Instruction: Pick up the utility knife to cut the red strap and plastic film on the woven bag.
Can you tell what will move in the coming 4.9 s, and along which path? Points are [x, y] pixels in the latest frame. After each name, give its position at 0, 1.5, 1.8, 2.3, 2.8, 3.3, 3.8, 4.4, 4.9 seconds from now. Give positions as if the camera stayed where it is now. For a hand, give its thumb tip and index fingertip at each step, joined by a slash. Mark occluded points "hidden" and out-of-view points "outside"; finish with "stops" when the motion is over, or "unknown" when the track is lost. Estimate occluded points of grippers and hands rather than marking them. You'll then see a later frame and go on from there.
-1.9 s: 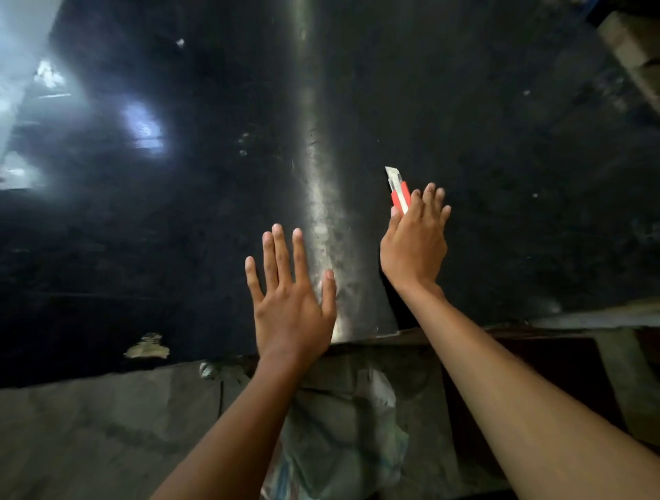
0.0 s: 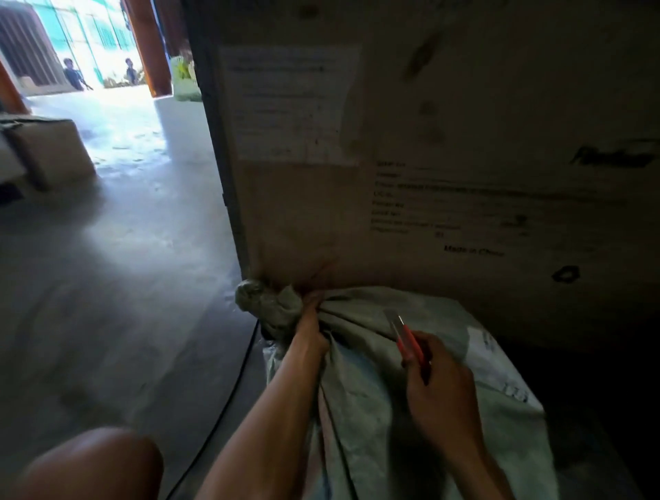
red utility knife: [408, 343] [403, 268] [394, 288] [397, 292] [392, 306] [395, 303] [400, 307] [407, 312] [406, 306]
green woven bag: [397, 392] [365, 358] [359, 361] [361, 366] [359, 369] [363, 370] [364, 372] [370, 376] [371, 379]
red plastic strap: hidden [377, 270] [367, 267] [362, 259] [357, 258] [360, 258] [364, 262] [368, 266] [371, 268]
left hand: [321, 295]/[330, 299] [337, 256]/[350, 249] [327, 250]/[340, 241] [330, 253]/[342, 243] [324, 247]/[333, 237] [327, 256]/[336, 242] [335, 251]/[345, 246] [340, 261]/[349, 252] [343, 251]/[349, 253]
right hand: [408, 346]/[407, 330] [399, 289]/[392, 249] [393, 312]/[385, 275] [395, 309]/[388, 285] [395, 337]/[387, 289] [397, 331]/[395, 282] [401, 333]/[396, 292] [401, 334]/[398, 291] [403, 336]/[400, 287]

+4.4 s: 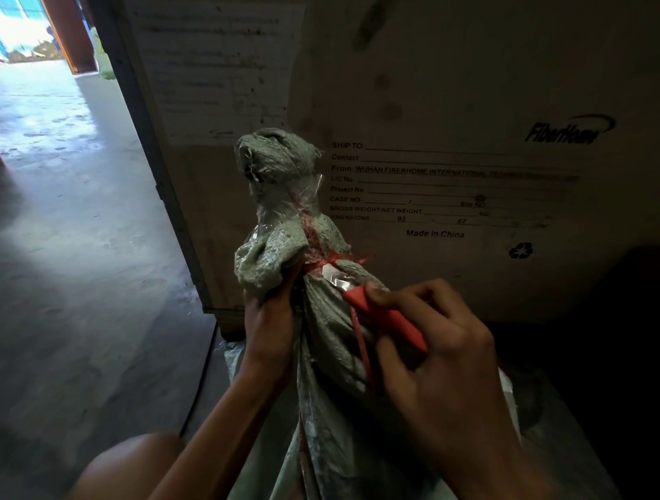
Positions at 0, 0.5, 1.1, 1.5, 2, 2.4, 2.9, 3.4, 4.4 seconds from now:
red utility knife: [376, 310] [374, 304] [423, 264] [426, 263] [445, 271] [452, 274] [438, 306] [424, 311] [439, 318]
green woven bag: [340, 379] [343, 382] [367, 402] [378, 397] [381, 400] [386, 409] [381, 400] [371, 396] [376, 386]
red plastic strap: [330, 261] [334, 263] [340, 291] [386, 290] [396, 299] [410, 299] [360, 265] [360, 256] [375, 256]
left hand: [298, 258]/[308, 247] [301, 248]/[309, 247] [336, 297]/[382, 308] [352, 286]/[364, 276] [347, 290]/[372, 277] [351, 284]/[396, 289] [321, 266]/[367, 266] [318, 264]/[357, 259] [306, 275]/[349, 276]
right hand: [371, 335]/[365, 288] [373, 337]/[367, 284] [417, 282]/[431, 237] [436, 275]/[430, 241] [395, 309]/[425, 241] [412, 296]/[436, 242] [429, 299]/[422, 264] [410, 318]/[410, 277] [420, 324]/[429, 281]

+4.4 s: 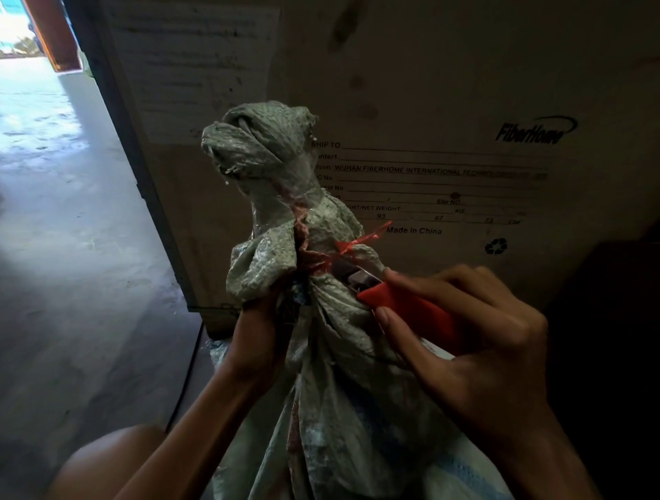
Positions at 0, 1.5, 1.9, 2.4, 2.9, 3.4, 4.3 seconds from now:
red utility knife: [402, 305] [404, 282] [453, 270] [436, 283] [393, 275] [372, 286] [377, 286]
green woven bag: [345, 371] [345, 394] [366, 396] [351, 397] [331, 393] [338, 398] [337, 401]
red plastic strap: [345, 248] [345, 291] [422, 333] [388, 346] [433, 398] [333, 369] [357, 378]
left hand: [280, 268]/[319, 268] [308, 269]/[342, 272] [368, 309]/[364, 280] [336, 259]/[343, 305] [285, 259]/[317, 278] [308, 261]/[328, 270] [289, 248]/[320, 258]
right hand: [385, 312]/[394, 272] [393, 286]/[407, 252] [427, 266]/[417, 260] [387, 301]/[408, 268] [378, 292]/[382, 261] [369, 295]/[365, 258] [378, 299]/[370, 267]

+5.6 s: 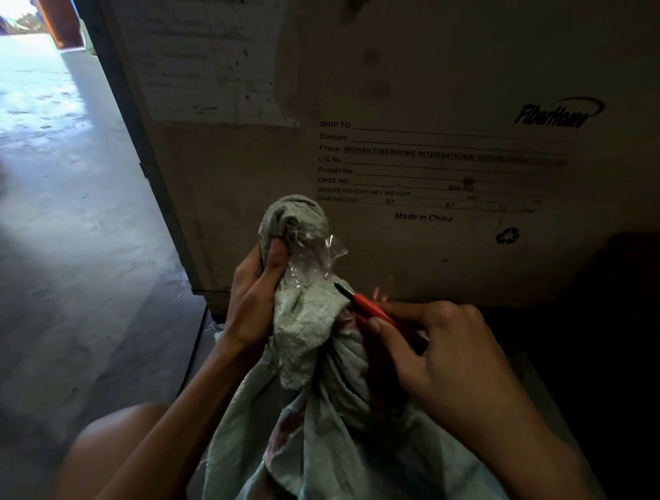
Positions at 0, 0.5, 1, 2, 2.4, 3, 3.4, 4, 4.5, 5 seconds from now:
red utility knife: [373, 309] [444, 272] [429, 266] [468, 257] [419, 268] [436, 261] [398, 269] [373, 307] [400, 279] [424, 272]
green woven bag: [330, 392] [373, 405] [369, 405] [379, 419] [360, 416] [359, 406] [338, 408] [325, 412] [345, 416] [343, 399]
red plastic strap: [377, 297] [483, 428] [474, 426] hidden hidden hidden hidden hidden hidden hidden
left hand: [284, 234]/[306, 245] [347, 264]/[375, 281] [366, 292]/[376, 302] [374, 302]/[371, 276] [341, 253]/[340, 257] [342, 260]/[346, 271] [336, 260]/[332, 281] [326, 257]/[321, 279] [334, 261]/[342, 281] [309, 240]/[332, 269]
right hand: [369, 319]/[362, 297] [387, 291]/[405, 282] [399, 299]/[397, 277] [425, 272]/[437, 261] [379, 289]/[389, 276] [410, 268]/[412, 270] [395, 282]/[378, 291] [342, 358]/[364, 308] [375, 319]/[396, 274] [388, 289]/[407, 265]

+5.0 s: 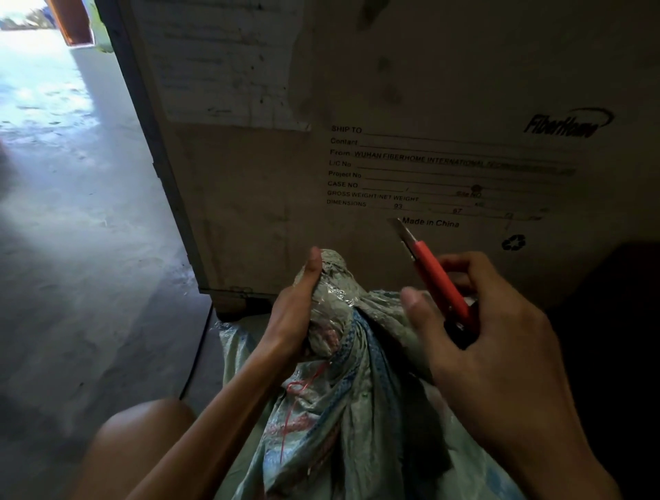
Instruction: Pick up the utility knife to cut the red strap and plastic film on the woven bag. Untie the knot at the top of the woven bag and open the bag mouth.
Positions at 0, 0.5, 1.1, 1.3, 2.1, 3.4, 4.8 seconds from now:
red utility knife: [437, 280] [376, 309] [361, 310] [359, 322] [426, 304] [556, 429] outside
green woven bag: [351, 402] [346, 397] [339, 395] [338, 398] [358, 407] [365, 465] [393, 453]
left hand: [321, 245]/[341, 272] [312, 243]/[330, 272] [315, 245]/[327, 288] [311, 253]/[313, 298] [343, 262]/[352, 280] [380, 364]/[364, 316] [394, 296]/[409, 345]
right hand: [402, 296]/[420, 273] [370, 324]/[365, 307] [358, 327]/[359, 312] [354, 337]/[354, 322] [381, 337]/[401, 293] [547, 431]/[561, 414] [426, 306]/[424, 269]

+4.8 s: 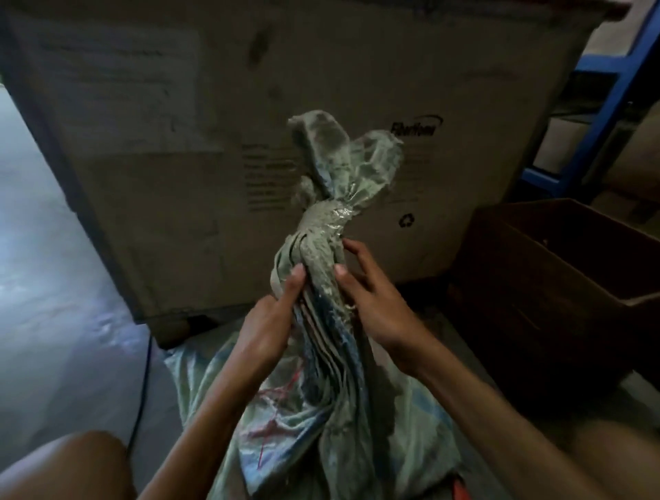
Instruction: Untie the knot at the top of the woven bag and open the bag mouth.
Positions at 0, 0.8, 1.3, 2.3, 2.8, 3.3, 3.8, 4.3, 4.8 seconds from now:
green woven bag: [330, 371] [343, 366] [341, 374] [341, 369] [344, 373] [340, 378] [348, 381] [348, 381] [350, 387]
left hand: [307, 257]/[329, 296] [295, 275]/[295, 270] [339, 293]/[318, 312] [336, 280]/[319, 292] [341, 287]/[338, 292] [294, 270]/[301, 296] [345, 296]/[352, 287] [368, 308]/[376, 309] [358, 314]/[367, 302]
right hand: [334, 264]/[330, 240] [413, 276]/[395, 276] [372, 289]/[379, 300] [374, 282]/[384, 271] [409, 268]/[396, 267] [401, 279]/[393, 265] [373, 285]/[394, 268] [383, 287]/[372, 298] [404, 275]/[386, 275]

